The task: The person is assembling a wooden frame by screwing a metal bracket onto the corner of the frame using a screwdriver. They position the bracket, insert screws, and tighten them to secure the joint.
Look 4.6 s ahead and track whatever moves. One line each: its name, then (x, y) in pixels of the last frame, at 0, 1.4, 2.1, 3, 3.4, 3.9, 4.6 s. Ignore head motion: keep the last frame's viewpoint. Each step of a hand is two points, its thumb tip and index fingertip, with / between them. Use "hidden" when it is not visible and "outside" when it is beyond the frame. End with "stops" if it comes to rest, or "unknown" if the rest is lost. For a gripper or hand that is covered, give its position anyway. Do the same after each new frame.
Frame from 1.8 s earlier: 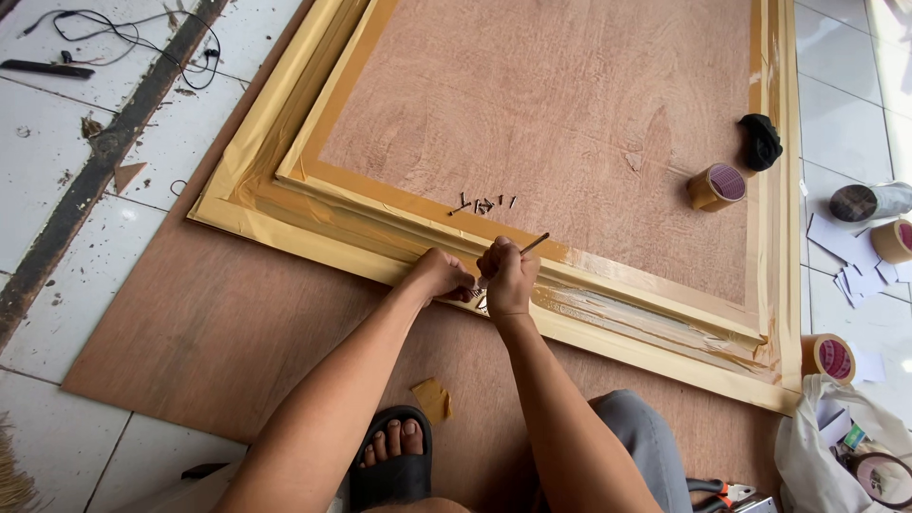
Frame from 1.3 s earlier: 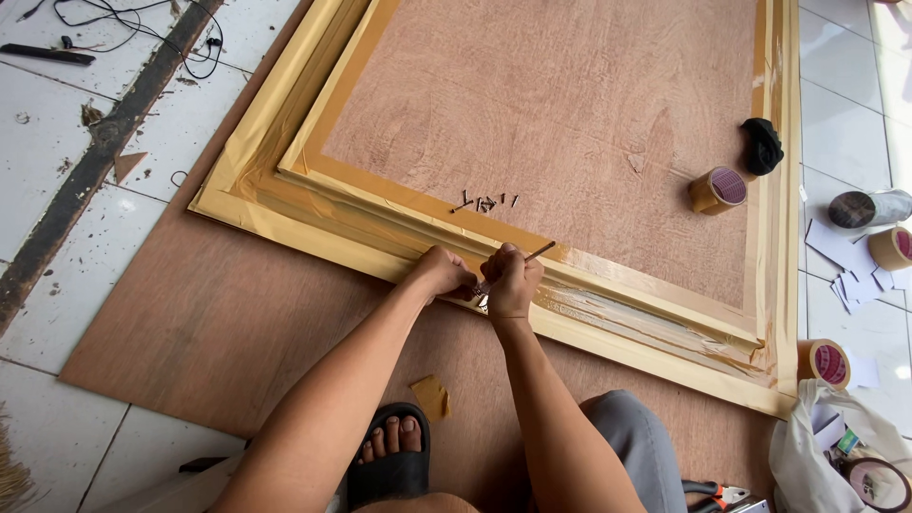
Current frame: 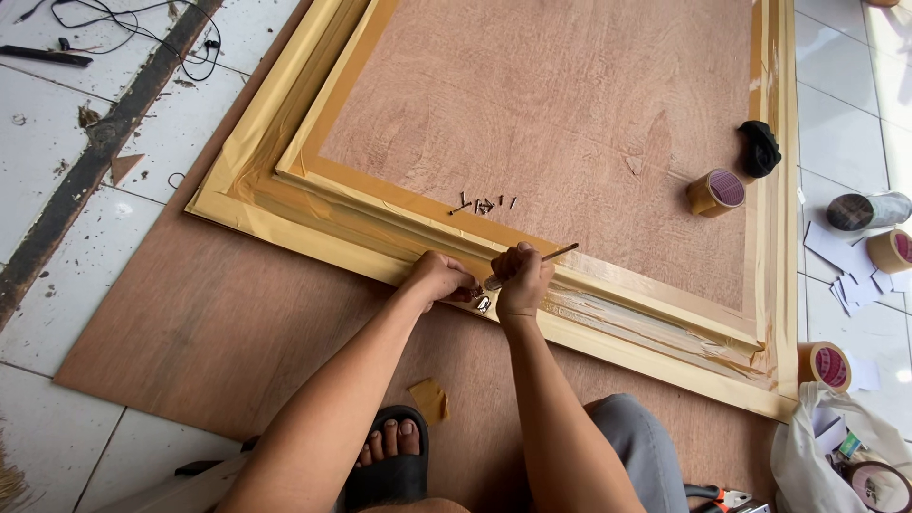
screwdriver with reddish handle: (542, 259) (516, 290) (512, 289) (504, 285) (502, 285) (504, 277) (507, 283)
right hand: (520, 244)/(523, 271) (536, 297)/(525, 290) (535, 296)/(526, 288) (520, 284)/(528, 283) (524, 284)/(515, 270) (518, 273)/(511, 270) (521, 264)/(531, 274)

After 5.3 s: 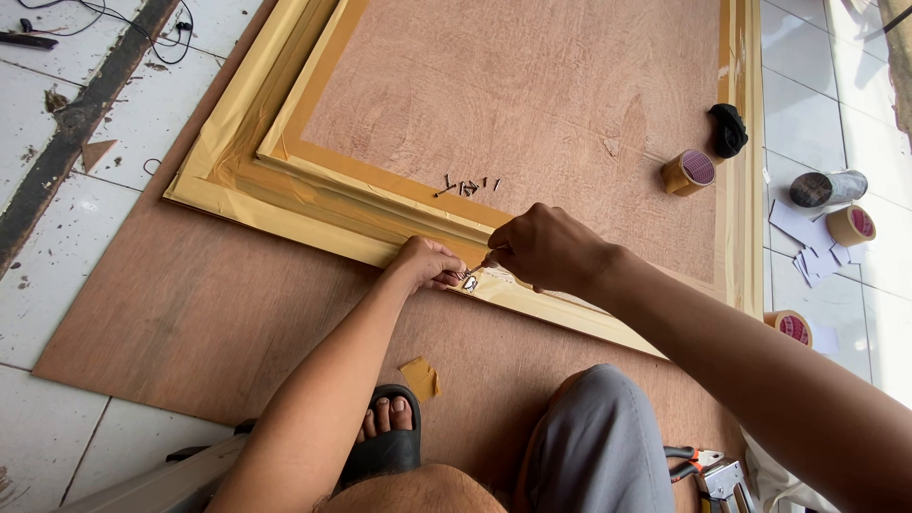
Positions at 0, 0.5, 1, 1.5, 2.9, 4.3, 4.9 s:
screwdriver with reddish handle: (489, 261) (491, 265) (498, 266) (494, 263) (494, 269) (501, 276) (507, 270)
right hand: (500, 254)/(505, 267) (498, 252)/(517, 260) (509, 265)/(510, 241) (499, 285)/(481, 245) (501, 258)/(517, 270) (518, 285)/(505, 277) (525, 272)/(517, 261)

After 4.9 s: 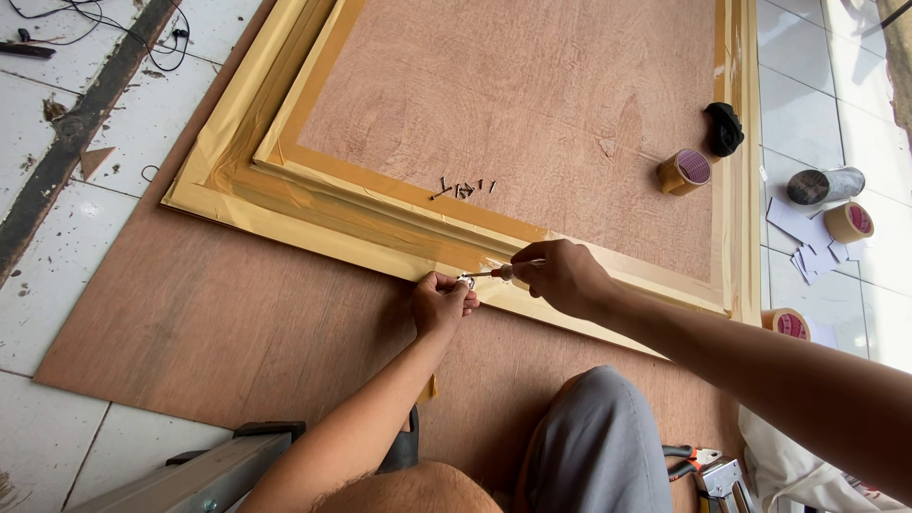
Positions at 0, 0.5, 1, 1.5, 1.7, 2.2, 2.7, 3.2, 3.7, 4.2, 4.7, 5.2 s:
screwdriver with reddish handle: (502, 272) (495, 269) (495, 274) (491, 273) (501, 269) (494, 266) (488, 266) (489, 271) (482, 268) (482, 274) (481, 277) (491, 268)
left hand: (467, 283)/(461, 283) (464, 282)/(462, 284) (466, 282)/(462, 284) (465, 283)/(461, 285) (465, 281)/(461, 284) (465, 285)/(464, 287) (464, 289)/(464, 288) (465, 288)/(465, 289) (465, 287)/(463, 288) (463, 286)/(463, 288) (465, 288)/(464, 291) (474, 304)/(463, 289)
right hand: (519, 274)/(511, 262) (510, 270)/(501, 264) (515, 279)/(497, 275) (513, 280)/(493, 273) (515, 267)/(512, 265) (501, 254)/(496, 254) (498, 251)/(490, 248) (499, 256)/(490, 255) (488, 262)/(483, 264) (495, 274)/(495, 280) (489, 281)/(497, 279) (504, 269)/(512, 268)

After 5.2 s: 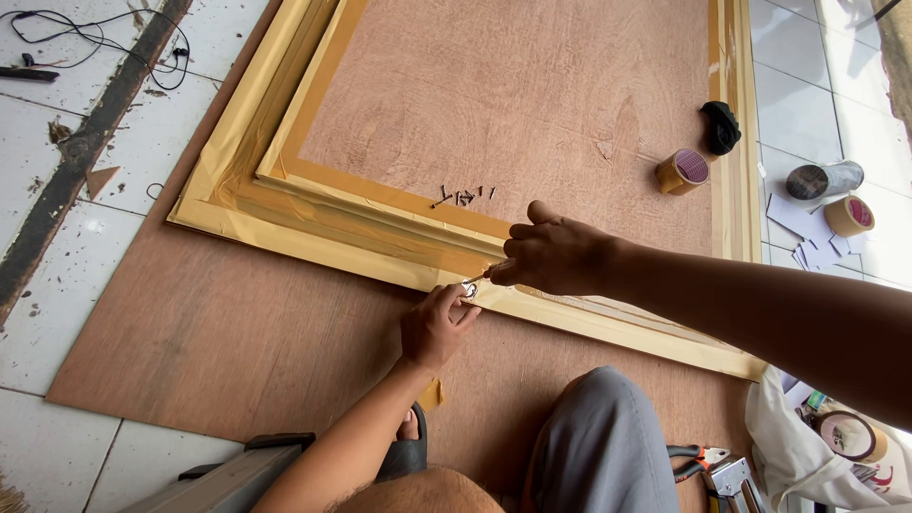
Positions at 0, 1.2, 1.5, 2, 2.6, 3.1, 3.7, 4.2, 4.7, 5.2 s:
left hand: (475, 309)/(464, 294) (468, 298)/(465, 293) (468, 299)/(467, 294) (467, 298)/(465, 294) stops
right hand: (503, 274)/(511, 273) (527, 277)/(487, 243) (496, 260)/(494, 260) (491, 259)/(489, 258) (494, 244)/(494, 253) (503, 264)/(498, 267) (495, 280)/(504, 281) (504, 279)/(506, 282) (520, 282)/(492, 252) (510, 263)/(508, 255)

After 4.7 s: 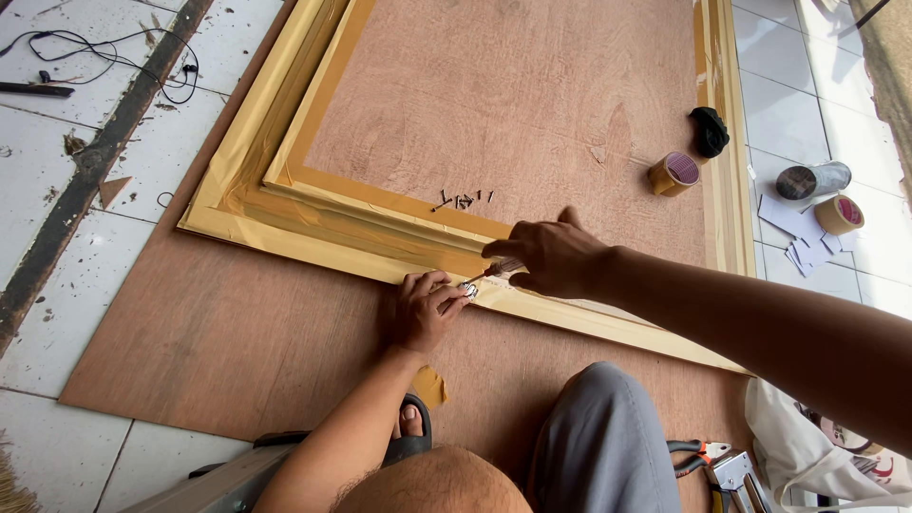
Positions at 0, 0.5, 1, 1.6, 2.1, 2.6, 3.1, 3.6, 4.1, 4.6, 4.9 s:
screwdriver with reddish handle: (494, 268) (495, 271) (485, 274) (482, 270) (486, 277) (487, 275) (488, 272) (490, 277) (496, 279) (474, 276) (480, 283)
right hand: (518, 279)/(490, 251) (507, 262)/(506, 254) (486, 274)/(482, 272) (475, 260)/(481, 274) (499, 280)/(491, 279) (516, 275)/(488, 276) (489, 273)/(476, 272) (513, 279)/(497, 278) (522, 295)/(493, 270) (472, 271)/(479, 268) (493, 285)/(503, 285)

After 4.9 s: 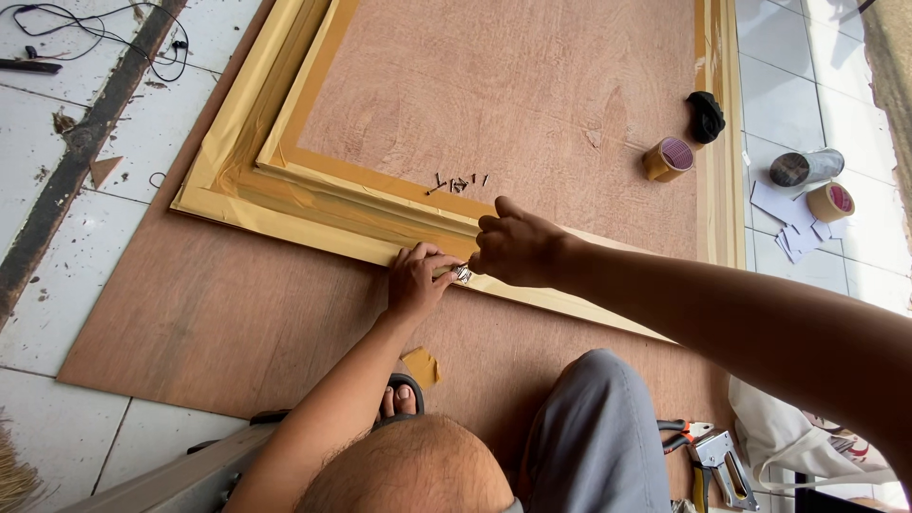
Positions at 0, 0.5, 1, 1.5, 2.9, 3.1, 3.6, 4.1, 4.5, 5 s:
left hand: (451, 275)/(457, 264) (453, 277)/(456, 263) (452, 277)/(456, 266) (452, 276)/(456, 265) (432, 253)/(395, 264) (441, 262)/(415, 274) (439, 290)/(421, 264) (452, 269)/(446, 277) (455, 285)/(458, 279) (453, 277)/(453, 277)
right hand: (484, 263)/(494, 264) (484, 251)/(489, 228) (487, 244)/(484, 246) (495, 254)/(483, 257) (495, 254)/(484, 248) (493, 255)/(477, 247) (492, 250)/(478, 251) (497, 250)/(480, 247) (498, 253)/(483, 243) (483, 249)/(487, 251)

